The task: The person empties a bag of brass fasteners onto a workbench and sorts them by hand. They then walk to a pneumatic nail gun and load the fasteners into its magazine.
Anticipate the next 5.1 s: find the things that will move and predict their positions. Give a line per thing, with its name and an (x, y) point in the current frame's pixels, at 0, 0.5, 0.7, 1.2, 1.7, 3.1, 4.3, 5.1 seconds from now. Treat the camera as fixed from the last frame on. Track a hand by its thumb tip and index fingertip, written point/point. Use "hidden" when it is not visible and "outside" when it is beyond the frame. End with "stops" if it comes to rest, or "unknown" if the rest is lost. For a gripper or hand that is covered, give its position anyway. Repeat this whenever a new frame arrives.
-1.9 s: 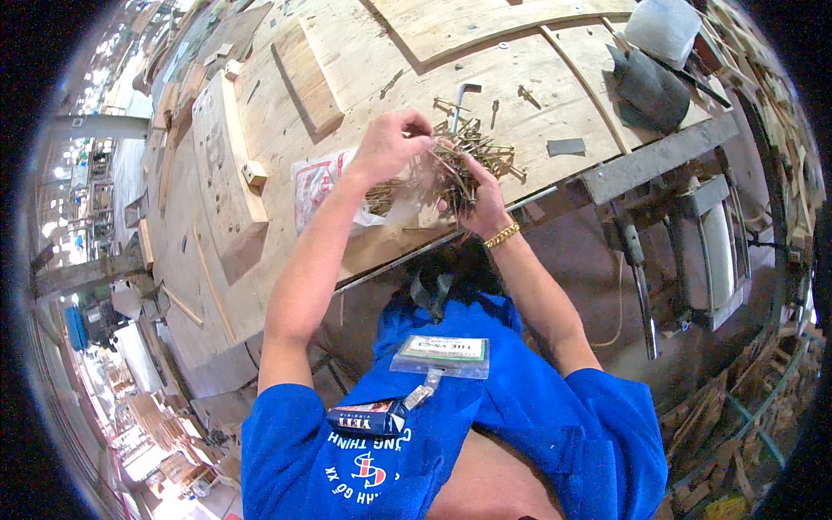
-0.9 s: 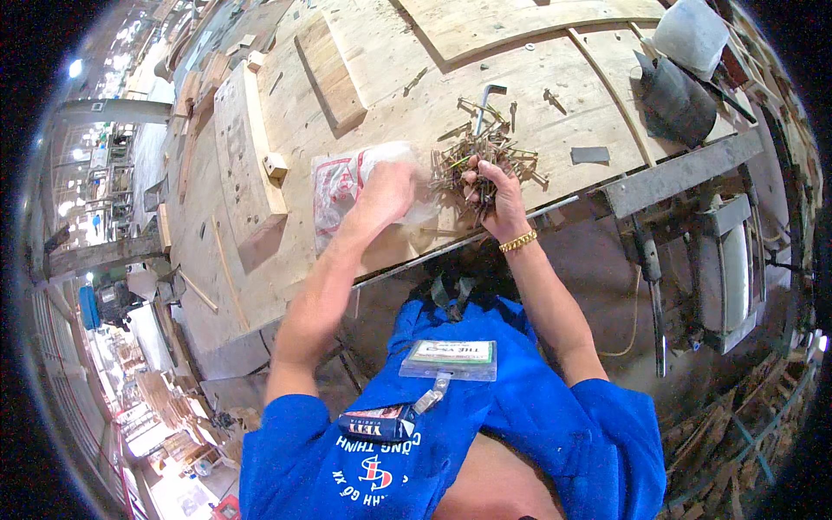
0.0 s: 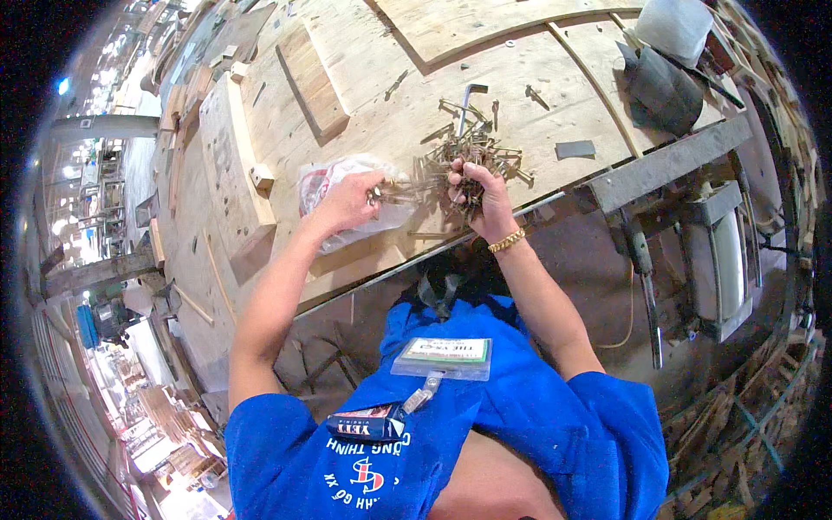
left hand: (376, 200)/(387, 184) (400, 141)/(401, 132) (424, 163)/(423, 151) (419, 169)/(436, 162) (417, 171)/(440, 161) (396, 141)/(429, 154) (410, 189)/(437, 140) (422, 168)/(440, 145)
right hand: (467, 163)/(457, 162) (466, 166)/(455, 163) (458, 162)/(458, 153) (468, 155)/(460, 157) (454, 172)/(454, 161) (469, 168)/(458, 163) (462, 182)/(469, 157) (460, 180)/(462, 157)

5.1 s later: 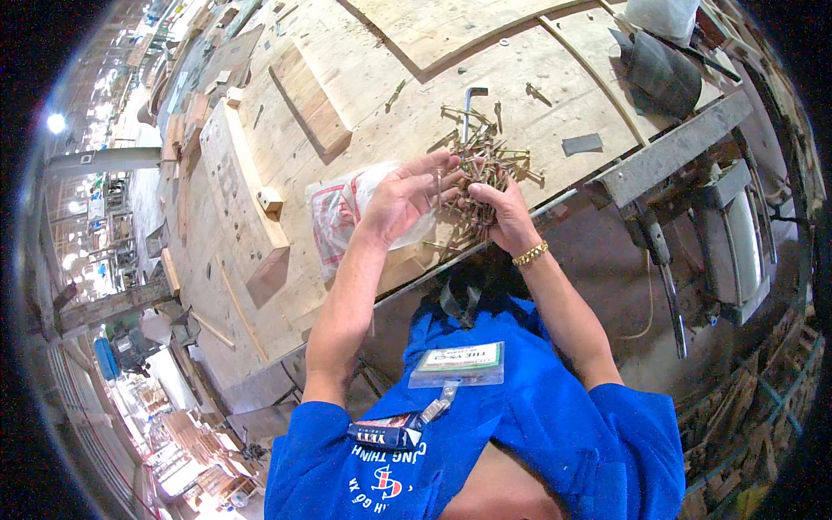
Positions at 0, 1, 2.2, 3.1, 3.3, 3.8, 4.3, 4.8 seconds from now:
clear plastic bag with red print: (346, 216) (346, 216) (364, 223) (366, 222) (353, 222) stops
large bunch of brass screws: (480, 192) (475, 202) (479, 223) (486, 207) (484, 207) (469, 205) (468, 209) (534, 206)
left hand: (433, 178)/(448, 154) (456, 189)/(453, 163) (390, 203)/(395, 190) (384, 209)/(386, 198) (378, 172)/(380, 168) (431, 148)/(449, 153) (441, 153)/(450, 151) (484, 103)/(485, 114)
right hand: (471, 187)/(471, 163) (470, 183)/(468, 167) (492, 203)/(462, 198) (490, 186)/(469, 182) (487, 186)/(470, 172) (477, 177)/(461, 174) (480, 178)/(465, 171) (535, 192)/(527, 176)

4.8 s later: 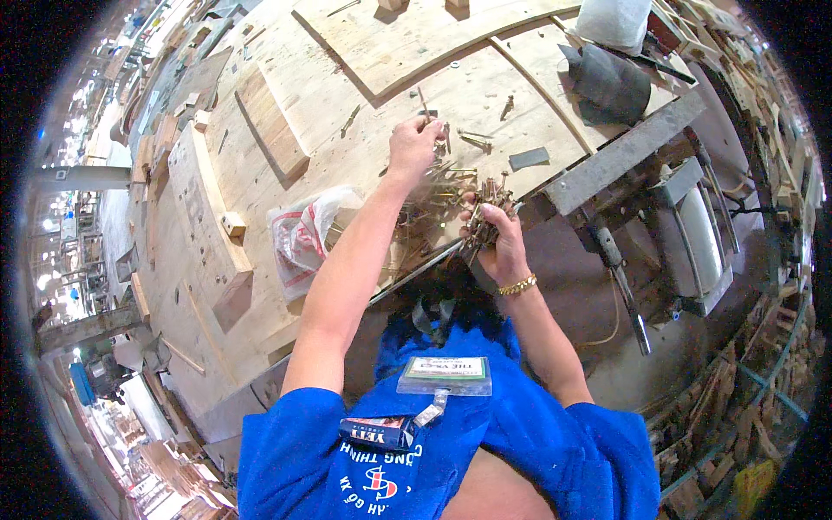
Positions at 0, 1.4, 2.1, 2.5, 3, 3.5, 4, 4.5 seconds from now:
large bunch of brass screws: (484, 218) (415, 217) stops
small bundle of brass screws: hidden hidden hidden (440, 212) (386, 262) (387, 248) (412, 274) (423, 295)
left hand: (437, 123)/(439, 133) (404, 153)/(413, 144) (460, 140)/(455, 133) (435, 190)/(448, 190) (379, 249)/(391, 238) (347, 238)/(384, 215) (410, 264)/(413, 256) (437, 280)/(432, 280)
right hand: (485, 205)/(478, 190) (469, 118)/(476, 106) (530, 96)/(537, 94) (470, 150)/(475, 140) (442, 169)/(443, 167) (462, 228)/(459, 229) (443, 284)/(439, 257) (435, 317)/(439, 302)

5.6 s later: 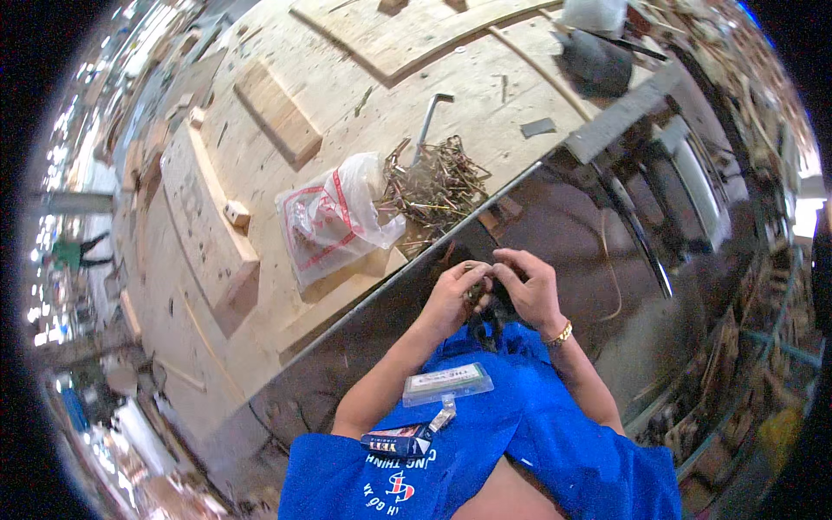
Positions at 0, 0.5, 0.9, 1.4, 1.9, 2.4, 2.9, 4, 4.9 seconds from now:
clear plastic bag with red print: (338, 217) (338, 217) (338, 217) (338, 217) (338, 217) (338, 217) (338, 209) (345, 209) (357, 188)
small bundle of brass screws: (476, 289) (390, 254) (412, 229) (392, 230) (402, 236) (368, 210) (322, 222) (317, 263) (308, 267)
left hand: (481, 267)/(491, 269) (416, 241)/(409, 244) (427, 220)/(421, 216) (414, 214)/(411, 216) (414, 229)/(407, 229) (399, 196)/(384, 194) (335, 221)/(322, 203) (328, 252)/(315, 243) (320, 247)/(299, 235)
right hand: (498, 268)/(500, 255) (467, 214)/(473, 204) (480, 197)/(483, 200) (488, 188)/(489, 182) (481, 174)/(482, 169) (480, 174)/(482, 170) (377, 202)/(359, 202) (358, 224)/(356, 212) (357, 204)/(345, 195)

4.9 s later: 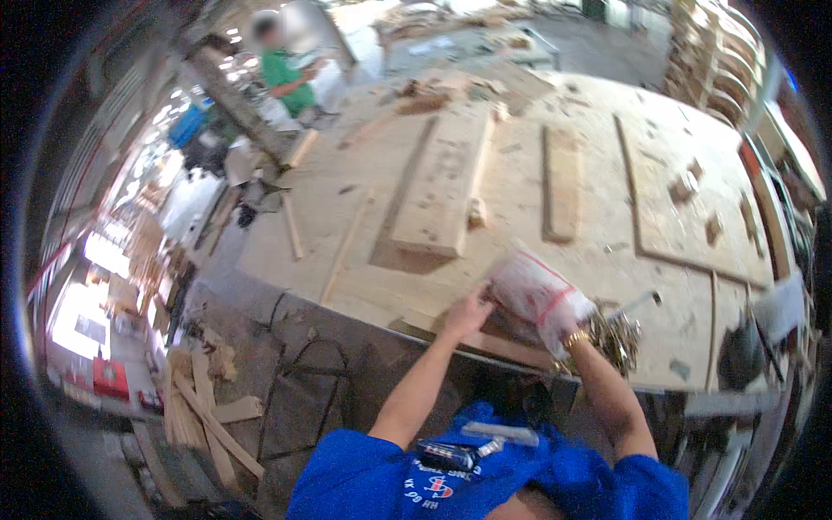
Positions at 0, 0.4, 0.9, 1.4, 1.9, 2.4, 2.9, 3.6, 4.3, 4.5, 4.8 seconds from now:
clear plastic bag with red print: (536, 294) (516, 301) (547, 307) (582, 319) stops
large bunch of brass screws: (611, 341) (577, 340) (615, 351) (615, 357) (612, 351) (610, 352) (624, 375) (613, 365) (603, 356) (603, 352) (605, 350)
small bundle of brass screws: (461, 309) (454, 307) (481, 305) (548, 336) (558, 330) (551, 324) (560, 331) (573, 341) (557, 308) (556, 310) (565, 329)
left hand: (480, 306)/(472, 283) (470, 309)/(464, 291) (499, 301)/(500, 295) (570, 338)/(567, 334) (580, 336)/(578, 335) (572, 328)/(570, 334) (558, 367)/(550, 356) (586, 331)/(588, 333) (577, 313)/(573, 317) (576, 310)/(571, 307) (581, 342)/(578, 335)
right hand: (522, 302)/(520, 289) (576, 334)/(577, 322) (620, 341)/(614, 327) (624, 344)/(617, 332) (618, 341)/(608, 325) (619, 343)/(611, 325) (636, 364)/(631, 348) (622, 353)/(613, 333) (620, 347)/(604, 325) stops

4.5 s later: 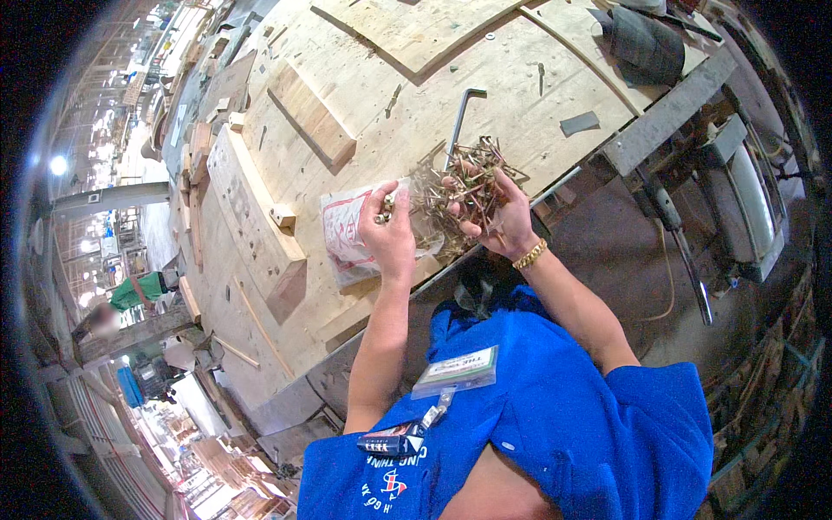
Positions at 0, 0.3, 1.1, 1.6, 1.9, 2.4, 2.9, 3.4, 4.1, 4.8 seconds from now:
large bunch of brass screws: (476, 196) (474, 194) (472, 179) (474, 181) (474, 184) (469, 192) (463, 196) (459, 204) (452, 197) (463, 189)
small bundle of brass screws: (385, 211) (424, 208) (407, 219) (420, 210) (429, 213) (412, 209) (406, 210) (415, 204) (399, 177) (335, 272)
left hand: (404, 190)/(400, 190) (451, 204)/(447, 198) (409, 217)/(422, 211) (447, 203)/(447, 204) (452, 199)/(449, 193) (437, 193)/(439, 197) (428, 194)/(431, 202) (440, 188)/(436, 186) (417, 162)/(419, 169) (347, 255)/(355, 251)
right hand: (496, 168)/(460, 163) (492, 165)/(460, 158) (499, 158)/(472, 139) (501, 156)/(474, 137) (496, 159)/(468, 145) (494, 165)/(466, 144) (490, 172)/(460, 148) (480, 189)/(447, 163) (469, 186)/(444, 155) (531, 142)/(515, 125)

